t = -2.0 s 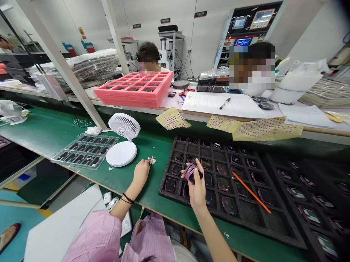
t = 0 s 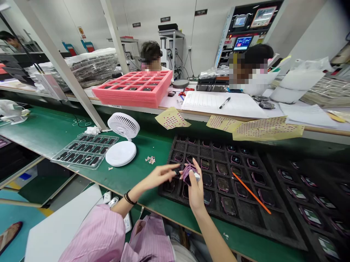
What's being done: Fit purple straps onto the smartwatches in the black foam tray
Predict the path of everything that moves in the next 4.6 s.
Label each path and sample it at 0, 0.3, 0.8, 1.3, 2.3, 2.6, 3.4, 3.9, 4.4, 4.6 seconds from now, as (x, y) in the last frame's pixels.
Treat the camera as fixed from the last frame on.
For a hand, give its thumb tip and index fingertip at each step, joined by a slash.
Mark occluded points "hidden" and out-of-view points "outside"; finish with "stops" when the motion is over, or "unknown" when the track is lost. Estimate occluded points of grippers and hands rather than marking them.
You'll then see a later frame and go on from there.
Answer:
stack of purple smartwatches: (188, 173) (190, 172) (190, 172) (197, 173) (207, 164) (208, 163) (211, 160) (220, 154) stops
left hand: (173, 172)/(177, 165) (153, 162)/(154, 160) (157, 162)/(160, 163) (194, 169)/(195, 167) (205, 176)/(210, 158) (203, 160)/(215, 148) (214, 169)/(218, 154) (203, 144)/(203, 143) (200, 147)/(202, 140) (200, 147)/(202, 140)
right hand: (192, 171)/(194, 159) (193, 170)/(194, 159) (195, 169)/(194, 159) (197, 171)/(202, 161) (202, 161)/(210, 148) (201, 155)/(209, 140) (208, 161)/(206, 157) (216, 151)/(216, 149) (213, 153)/(213, 151) (212, 153)/(213, 150)

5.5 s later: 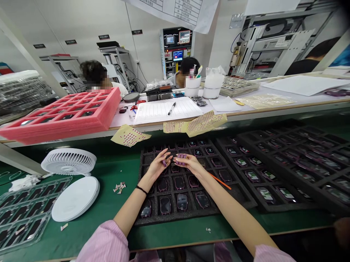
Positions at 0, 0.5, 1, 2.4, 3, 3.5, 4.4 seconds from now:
orange stick tool: (220, 181) (220, 181) (220, 181) (220, 181) (220, 181) (216, 179) (210, 175)
purple smartwatch: (165, 162) (165, 162) (154, 155) (165, 154) hidden hidden hidden
left hand: (166, 157)/(167, 149) (167, 158)/(167, 149) (159, 156)/(159, 148) (169, 160)/(170, 150) (158, 164)/(162, 161) (148, 177)/(154, 170) (165, 172)/(168, 165)
right hand: (177, 160)/(177, 156) (176, 160)/(177, 155) (176, 161)/(176, 156) (177, 146)/(176, 150) (167, 158)/(162, 154) (176, 157)/(173, 151) (214, 176)/(210, 172)

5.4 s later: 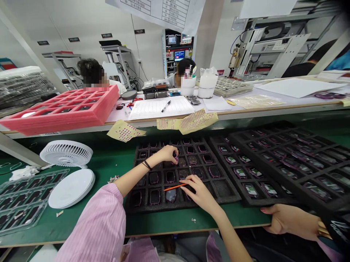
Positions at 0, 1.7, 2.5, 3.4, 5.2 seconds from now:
second stack of purple smartwatches: hidden (149, 182) (147, 186) (145, 196) (154, 178)
right hand: (184, 187)/(179, 182) (149, 175)/(143, 171) (147, 177)/(138, 173) (141, 189)/(142, 177) (151, 178)/(159, 161)

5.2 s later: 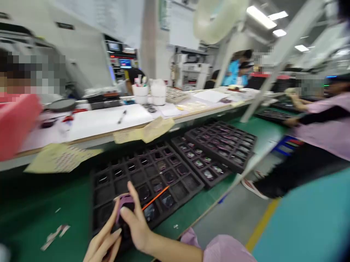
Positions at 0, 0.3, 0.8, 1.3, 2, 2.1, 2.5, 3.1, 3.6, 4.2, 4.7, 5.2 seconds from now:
second stack of purple smartwatches: (125, 210) (124, 215) (125, 217) (125, 216) (123, 219) (123, 218) (132, 209) (130, 210) (127, 211) (117, 218) (116, 231) (115, 251)
left hand: (121, 229)/(118, 202) (105, 235)/(113, 207) (61, 245)/(65, 244) (57, 243)/(59, 246) (108, 222)/(114, 217) (108, 222)/(114, 217) (116, 222)/(125, 208) (92, 226)/(100, 215) (59, 242)/(58, 244) (101, 225)/(108, 217) (109, 229)/(117, 226) (110, 250)/(118, 247)
right hand: (122, 212)/(127, 185) (121, 215)/(128, 191) (122, 214)/(127, 192) (122, 212)/(127, 191) (122, 212)/(127, 190) (122, 213)/(128, 191) (131, 207)/(140, 186) (126, 211)/(135, 187) (125, 209)/(132, 189) (120, 200)/(107, 214) (118, 208)/(106, 226) (115, 226)/(101, 252)

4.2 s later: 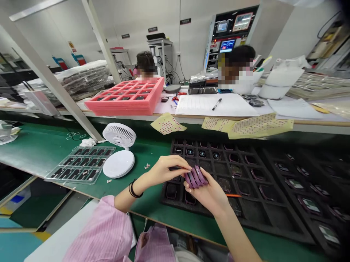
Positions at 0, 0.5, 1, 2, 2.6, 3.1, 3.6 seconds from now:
second stack of purple smartwatches: (196, 177) (195, 184) (190, 195) (206, 153) (205, 153) (208, 156) (217, 149)
left hand: (188, 173)/(192, 171) (194, 179)/(198, 181) (190, 191)/(193, 194) (201, 159)/(209, 150) (206, 156)/(208, 147) (210, 160)/(213, 151) (207, 148)/(202, 144)
right hand: (197, 167)/(188, 169) (197, 171)/(188, 176) (191, 180)/(180, 188) (202, 153)/(207, 137) (207, 152)/(202, 145) (207, 157)/(204, 154) (214, 148)/(212, 147)

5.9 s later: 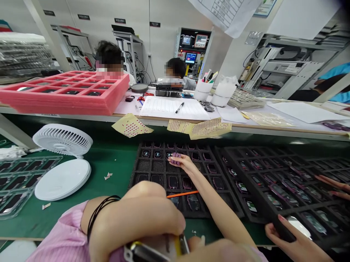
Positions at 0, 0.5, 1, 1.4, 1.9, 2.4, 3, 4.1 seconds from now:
second stack of purple smartwatches: hidden (176, 160) (175, 161) (172, 163) (172, 164) (170, 163) (183, 162) hidden

